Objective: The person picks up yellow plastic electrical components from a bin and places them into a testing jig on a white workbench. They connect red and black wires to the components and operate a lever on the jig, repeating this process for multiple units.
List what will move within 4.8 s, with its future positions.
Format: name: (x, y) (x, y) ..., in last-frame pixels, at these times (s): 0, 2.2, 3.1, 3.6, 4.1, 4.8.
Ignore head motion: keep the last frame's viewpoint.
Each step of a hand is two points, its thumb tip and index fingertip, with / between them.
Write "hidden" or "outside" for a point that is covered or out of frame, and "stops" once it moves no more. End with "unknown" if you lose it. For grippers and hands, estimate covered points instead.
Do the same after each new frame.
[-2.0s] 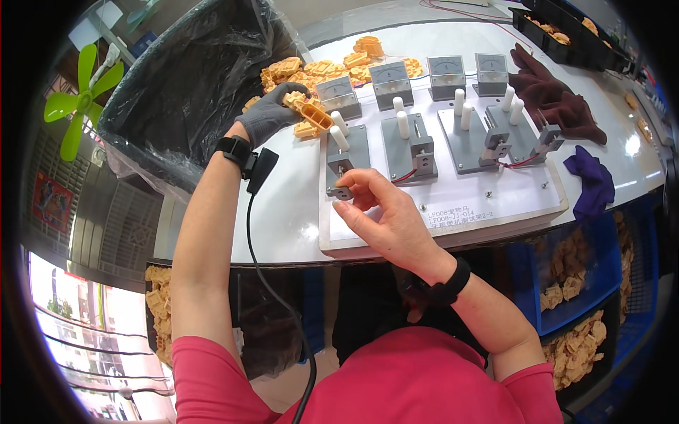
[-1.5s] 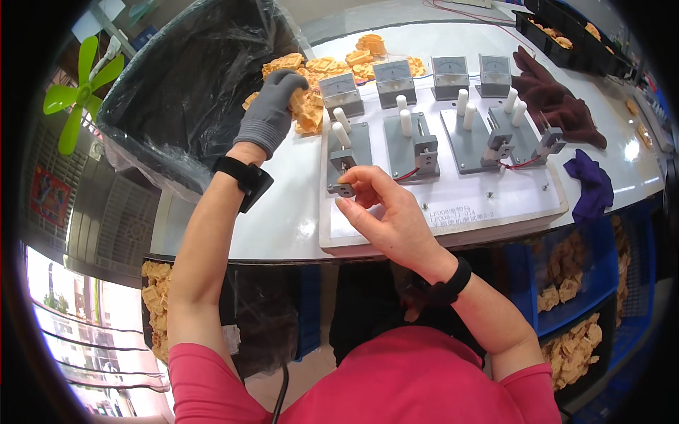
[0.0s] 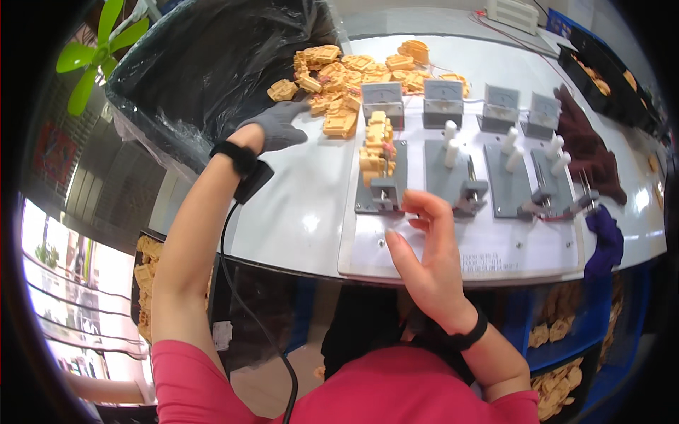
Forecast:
yellow plastic gearbox: hidden (328, 201) (421, 117) (455, 143) (458, 150) (458, 150)
gray sliding probe lever: (473, 197) (474, 202) (476, 201) (471, 222) (478, 204) (478, 204)
left hand: (304, 137)/(311, 103) (283, 194)/(332, 185) (389, 71)/(406, 106) (472, 148)/(454, 92) (392, 54)/(375, 37) (329, 129)/(322, 107)
right hand: (390, 240)/(408, 197) (476, 209)/(488, 178) (468, 217)/(478, 190) (456, 235)/(469, 209) (474, 220)/(505, 180) (481, 251)/(502, 206)

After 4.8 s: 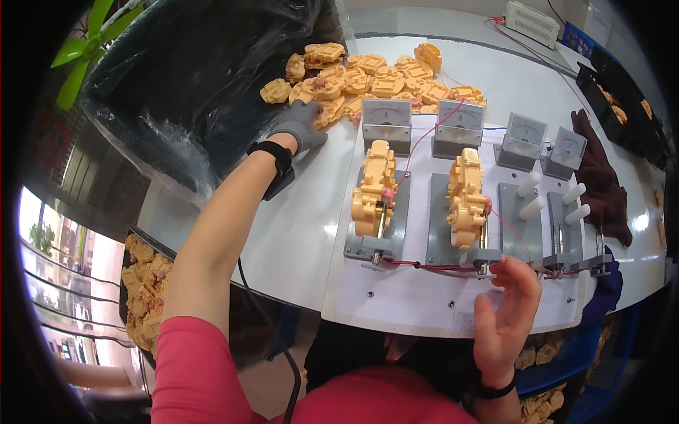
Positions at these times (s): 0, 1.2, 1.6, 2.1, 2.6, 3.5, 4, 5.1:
yellow plastic gearbox: hidden (364, 226) (472, 216) (522, 197) (520, 124) (536, 206) stops
gray sliding probe lever: (562, 268) (562, 268) (555, 272) (553, 294) (556, 294) (555, 267) stops
left hand: (322, 138)/(316, 112) (277, 255)/(347, 231) (405, 229)/(455, 219) (493, 255)/(498, 170) (506, 151)/(515, 118) (518, 257)/(569, 205) (317, 283)/(308, 244) (343, 279)/(344, 242)
right hand: (477, 304)/(507, 262) (569, 269)/(582, 243) (538, 279)/(550, 251) (532, 294)/(545, 273) (532, 299)/(547, 275) (550, 280)/(562, 259) (554, 288)/(554, 278) (527, 301)/(529, 292)

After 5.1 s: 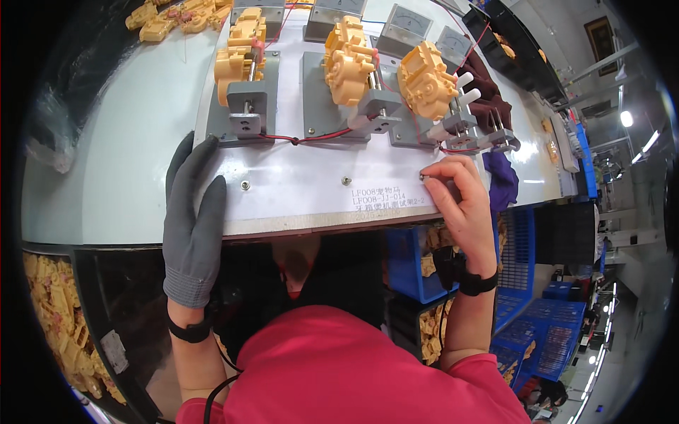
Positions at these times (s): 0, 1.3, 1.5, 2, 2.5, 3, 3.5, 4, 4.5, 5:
left hand: (215, 187)/(210, 142) (229, 185)/(221, 140) (232, 188)/(228, 154) (264, 170)/(253, 164) (263, 171)/(251, 167) (261, 173)/(249, 168) (256, 177)/(244, 171) (220, 171)/(214, 158) (301, 171)/(306, 145) (316, 168)/(307, 159)
right hand: (431, 184)/(431, 174) (361, 176)/(364, 170) (380, 173)/(376, 162) (404, 167)/(393, 160) (384, 172)/(380, 163) (368, 174)/(367, 164) (361, 179)/(359, 171) (394, 171)/(402, 158) (414, 172)/(415, 169) (412, 170)/(415, 168)

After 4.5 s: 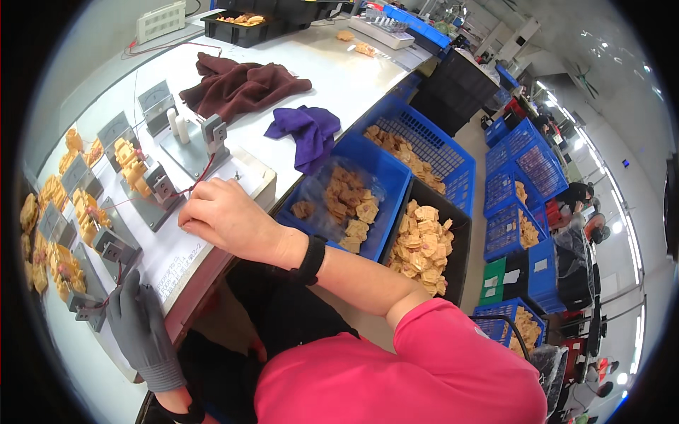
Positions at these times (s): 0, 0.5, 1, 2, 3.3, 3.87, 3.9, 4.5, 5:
left hand: (144, 296)/(133, 279) (146, 289)/(139, 288) (155, 285)/(147, 285) (131, 337)/(123, 332) (133, 346)/(125, 341) (133, 338)/(125, 333) (133, 338)/(125, 333) (128, 346)/(119, 339) (126, 344)/(118, 337)
right hand: (189, 228)/(189, 224) (187, 227)/(189, 223) (201, 221)/(199, 216) (159, 279)/(149, 274) (148, 284)/(146, 281) (157, 275)/(152, 270) (157, 275)/(152, 270) (109, 339)/(85, 301) (105, 340)/(82, 302)

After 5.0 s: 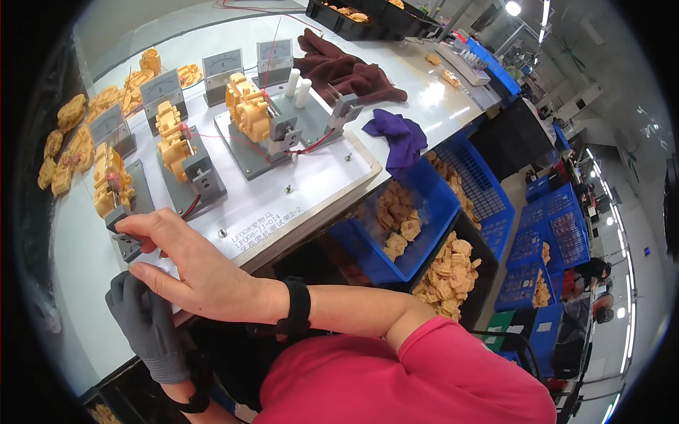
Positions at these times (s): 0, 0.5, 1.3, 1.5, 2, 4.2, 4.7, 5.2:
yellow plastic gearbox: (111, 180) (111, 180) (111, 180) (111, 180) (65, 113) hidden hidden hidden
gray sliding probe lever: (126, 243) (127, 243) (138, 232) (142, 239) (128, 220) (122, 263) stops
left hand: (155, 284)/(145, 274) (156, 284)/(144, 274) (160, 277)/(148, 261) (100, 212)/(86, 186) unknown
right hand: (141, 274)/(126, 223) (143, 276)/(127, 223) (153, 269)/(134, 216) (152, 275)/(134, 236) (139, 268)/(134, 209) (236, 244)/(231, 231) (238, 242)/(234, 232) (248, 242)/(236, 235)

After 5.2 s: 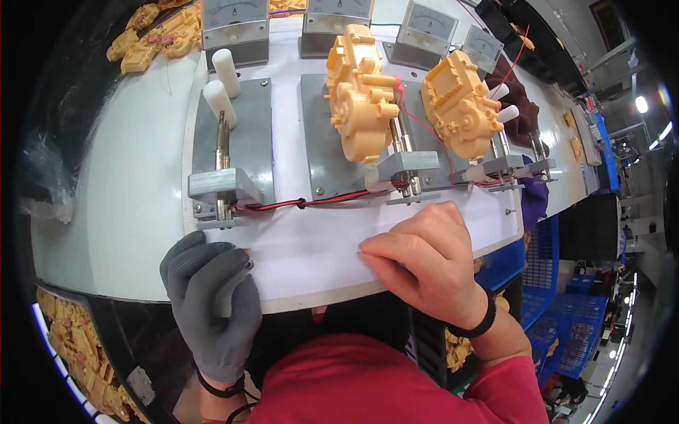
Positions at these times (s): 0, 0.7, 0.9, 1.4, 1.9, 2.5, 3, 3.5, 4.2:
yellow plastic gearbox: (359, 93) (359, 93) (359, 93) (359, 93) (359, 93) (359, 93) (359, 93) (324, 98) (458, 273)
gray sliding probe lever: (415, 197) (415, 197) (415, 197) (415, 197) (415, 197) (415, 197) (415, 197) (389, 201) (499, 253)
left hand: (241, 286)/(238, 259) (216, 285)/(211, 253) (214, 284)/(208, 250) (224, 285)/(219, 256) (230, 283)/(229, 260) (231, 259)/(226, 231) (219, 282)/(201, 236) (379, 97)/(351, 56) (446, 345)/(494, 274)
right hand: (373, 253)/(374, 248) (358, 259)/(375, 249) (358, 261)/(378, 252) (358, 255)/(368, 245) (366, 253)/(379, 248) (364, 236)/(376, 232) (379, 236)/(403, 191) (366, 237)/(389, 175) (465, 268)/(458, 254)

